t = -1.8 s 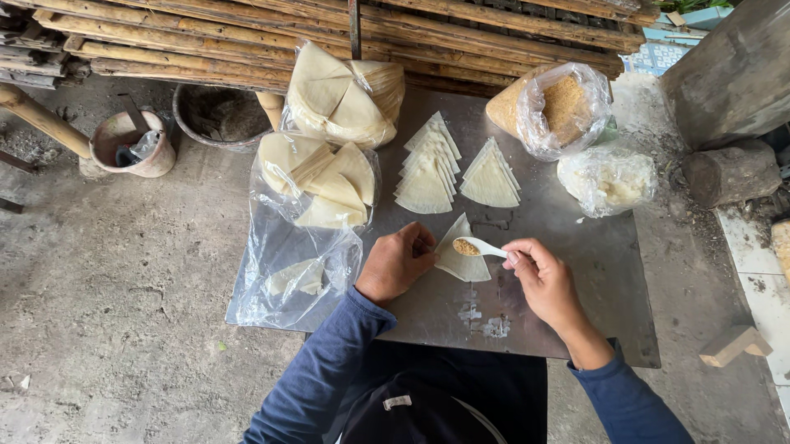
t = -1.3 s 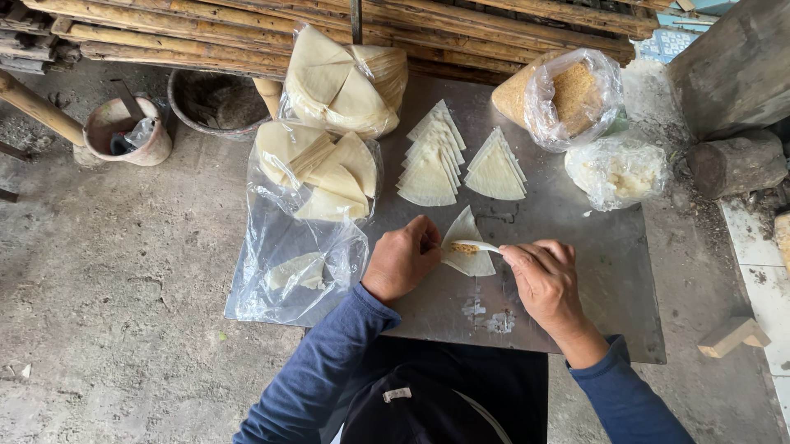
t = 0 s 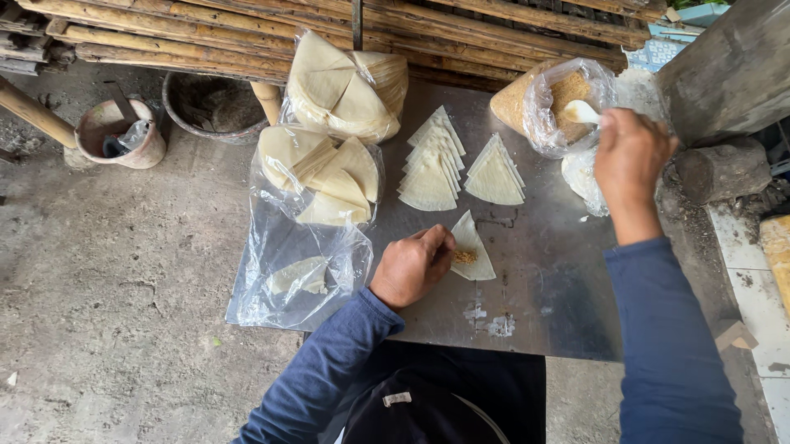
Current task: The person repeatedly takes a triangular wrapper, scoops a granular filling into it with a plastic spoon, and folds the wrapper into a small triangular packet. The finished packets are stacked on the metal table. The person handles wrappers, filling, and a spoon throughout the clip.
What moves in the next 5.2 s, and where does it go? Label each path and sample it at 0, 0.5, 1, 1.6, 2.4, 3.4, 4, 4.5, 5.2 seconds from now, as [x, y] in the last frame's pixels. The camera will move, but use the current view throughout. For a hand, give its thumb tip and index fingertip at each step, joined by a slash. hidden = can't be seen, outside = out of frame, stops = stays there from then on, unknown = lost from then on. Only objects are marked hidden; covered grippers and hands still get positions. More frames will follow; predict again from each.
pale triangular wrapper: [470, 253] [470, 252] [468, 249] [468, 248] [469, 243] [470, 235] [469, 230] stops
left hand: [448, 254]/[447, 245] [454, 255]/[449, 248] [455, 260]/[453, 248] [458, 260]/[458, 246] [457, 262]/[461, 248] [465, 238]/[460, 227] [461, 246]/[456, 235] [465, 239]/[458, 231] [462, 227]/[456, 222]
right hand: [604, 115]/[604, 111] [493, 280]/[491, 267] [479, 267]/[478, 259] [472, 269]/[478, 253] [468, 274]/[472, 257] [474, 249]/[476, 240] [467, 257]/[474, 246] [467, 256]/[472, 240] [471, 238]/[475, 233]

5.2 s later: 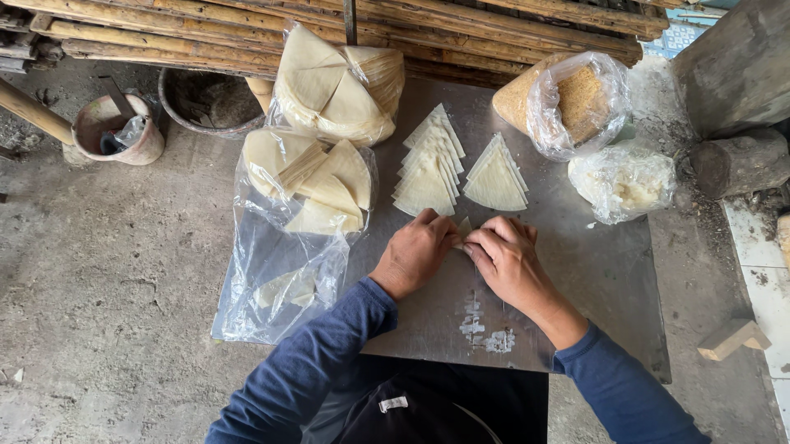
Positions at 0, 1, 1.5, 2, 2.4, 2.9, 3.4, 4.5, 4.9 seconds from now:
pale triangular wrapper: [462, 239] [462, 246] [460, 235] [457, 246] [465, 229] [443, 410] hidden hidden hidden
pale triangular wrapper: hidden hidden hidden hidden [497, 186] [497, 186] [497, 186] [512, 175] [459, 244]
left hand: [457, 238]/[451, 233] [455, 248]/[449, 238] [438, 230]/[439, 213] [435, 226]/[437, 211] [432, 219]/[433, 205] [416, 204]/[413, 194] [410, 209]/[400, 205] [419, 210]/[414, 207] [439, 236]/[430, 232]
right hand: [467, 249]/[471, 244] [468, 253]/[472, 246] [446, 254]/[469, 207] [439, 279]/[469, 227] [477, 231]/[475, 215] [458, 411]/[455, 400] [417, 390]/[416, 371] [514, 167]/[518, 159] [458, 280]/[451, 262]

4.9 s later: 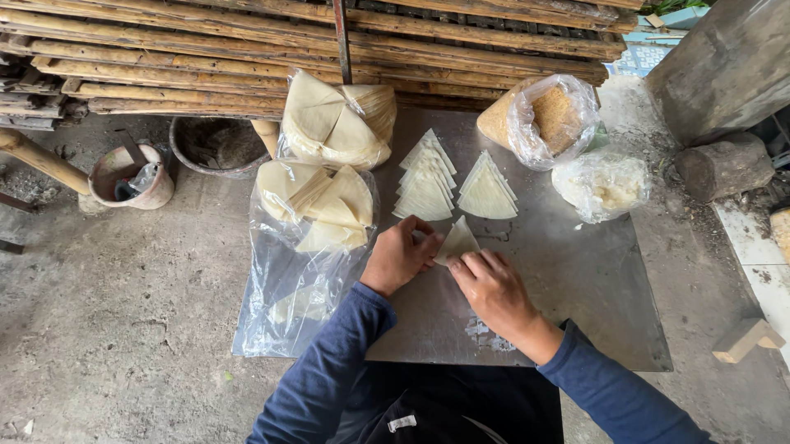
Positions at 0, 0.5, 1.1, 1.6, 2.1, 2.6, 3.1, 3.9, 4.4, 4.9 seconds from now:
white plastic spoon: hidden hidden [551, 114] [544, 127] [578, 124] [484, 252] [476, 256] [573, 155] [538, 124] [538, 124]
left hand: [438, 238]/[431, 236] [442, 260]/[433, 241] [441, 260]/[433, 245] [440, 262]/[434, 248] [437, 262]/[431, 249] [437, 262]/[431, 248] [433, 259]/[430, 247] [436, 258]/[434, 245] [442, 257]/[440, 246] [447, 262]/[441, 245]
right hand: [459, 277]/[452, 261] [577, 140]/[578, 136] [563, 133]/[568, 134] [556, 132]/[559, 134] [605, 136]/[598, 135] [518, 258]/[511, 255] [507, 269]/[500, 256] [604, 188]/[600, 185] [492, 269]/[489, 253] [483, 269]/[483, 263]

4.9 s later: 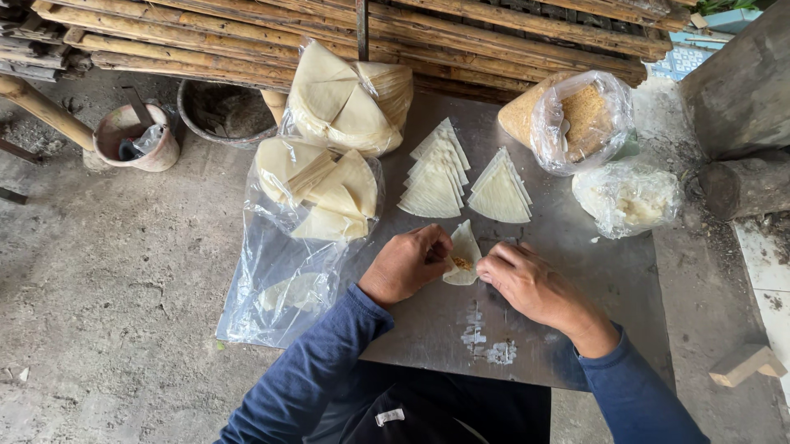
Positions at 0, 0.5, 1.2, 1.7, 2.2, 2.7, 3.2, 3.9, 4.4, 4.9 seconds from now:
pale triangular wrapper: [463, 259] [464, 258] [460, 259] [458, 257] [459, 252] [460, 251] [457, 250] [459, 246] stops
left hand: [448, 269]/[443, 250] [449, 270]/[448, 250] [449, 271]/[446, 256] [450, 274]/[451, 264] [450, 280]/[453, 264] [454, 271]/[453, 259] [453, 254]/[448, 245] [454, 259]/[444, 250] [455, 250]/[449, 242] [455, 243]/[450, 235]
right hand: [485, 279]/[485, 273] [485, 284]/[482, 270] [479, 270]/[473, 261] [466, 281]/[464, 270] [465, 285]/[462, 271] [471, 266]/[467, 258] [467, 258]/[467, 249] [461, 266]/[466, 254] [465, 260]/[468, 249] [469, 251]/[469, 245]

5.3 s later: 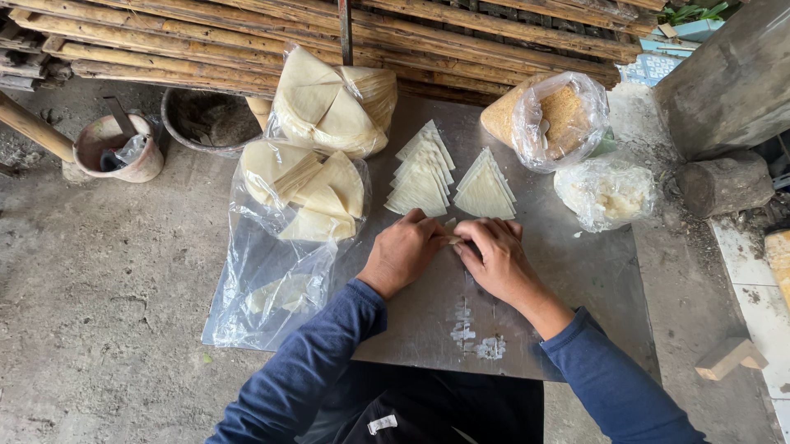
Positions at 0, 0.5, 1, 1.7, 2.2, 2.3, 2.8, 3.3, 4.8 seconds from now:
pale triangular wrapper: [453, 238] [454, 234] [451, 255] [447, 247] [457, 228] [452, 227] [408, 393] hidden hidden
pale triangular wrapper: hidden hidden hidden hidden [420, 193] [420, 193] [420, 193] [420, 193] [440, 249]
left hand: [446, 240]/[438, 235] [446, 241]/[439, 232] [441, 255]/[437, 245] [416, 211]/[419, 197] [390, 212]/[387, 206] [387, 215]/[382, 212] [387, 215]/[389, 198] [404, 201]/[394, 197] [426, 243]/[419, 230]
right hand: [459, 245]/[459, 234] [459, 241]/[460, 229] [454, 273]/[455, 256] [439, 277]/[457, 234] [459, 241]/[463, 225] [457, 236]/[459, 226] [417, 393]/[420, 387] [417, 436]/[409, 412] [428, 288]/[433, 269]

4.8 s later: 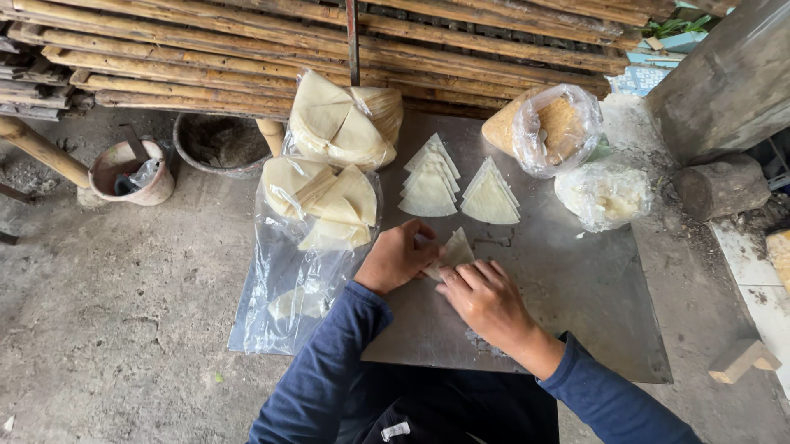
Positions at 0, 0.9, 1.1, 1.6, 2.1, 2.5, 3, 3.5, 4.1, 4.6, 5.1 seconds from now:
white plastic spoon: hidden [554, 139] [550, 144] [575, 135] [512, 228] [476, 264] [470, 269] [501, 239] [541, 137] stops
pale triangular wrapper: [452, 254] [459, 270] [459, 270] [458, 268] stops
left hand: [438, 249]/[431, 237] [441, 274]/[434, 253] [440, 274]/[433, 255] [440, 272]/[433, 253] [438, 272]/[432, 254] [431, 257]/[433, 250] [429, 256]/[431, 249] [430, 256]/[432, 246] [441, 263]/[439, 251] [445, 270]/[441, 253] [446, 270]/[444, 255]
right hand: [443, 290]/[446, 273] [566, 150]/[570, 150] [564, 150]/[562, 147] [609, 144]/[599, 140] [551, 238]/[543, 231] [519, 274]/[512, 264] [511, 286]/[503, 277] [540, 261]/[539, 256] [494, 268]/[489, 251] [481, 286]/[475, 278] [465, 276]/[465, 268]

